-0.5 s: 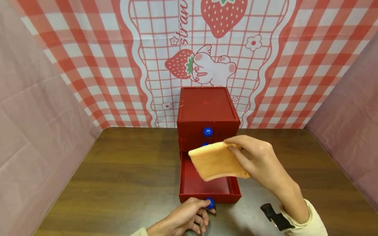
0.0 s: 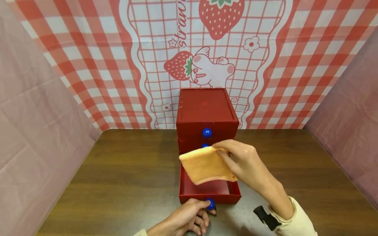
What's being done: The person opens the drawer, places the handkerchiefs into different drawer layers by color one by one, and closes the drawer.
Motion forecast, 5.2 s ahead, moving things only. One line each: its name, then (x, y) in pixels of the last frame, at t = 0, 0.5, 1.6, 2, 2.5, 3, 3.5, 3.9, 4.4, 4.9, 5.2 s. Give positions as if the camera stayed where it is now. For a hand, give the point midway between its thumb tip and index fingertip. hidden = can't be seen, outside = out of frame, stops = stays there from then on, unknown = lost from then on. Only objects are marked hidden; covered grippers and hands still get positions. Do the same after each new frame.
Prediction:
orange folded handkerchief: (207, 166) (204, 168) (207, 174) stops
right hand: (218, 150) (213, 154) (213, 157) (214, 161) (216, 162) (208, 176) (207, 179) (210, 155) (217, 126) stops

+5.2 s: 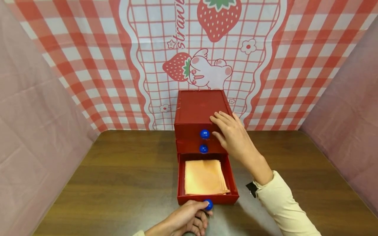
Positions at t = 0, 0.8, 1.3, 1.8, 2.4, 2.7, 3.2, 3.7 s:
orange folded handkerchief: (205, 177) (205, 177) (205, 172) (205, 165) (204, 161) (203, 158) hidden hidden
red drawer with blue knob: (207, 182) (208, 181) (207, 178) (207, 173) (206, 168) (204, 165) (203, 161) hidden
left hand: (216, 209) (216, 205) (215, 198) (215, 189) (214, 182) (211, 177) (210, 167) unknown

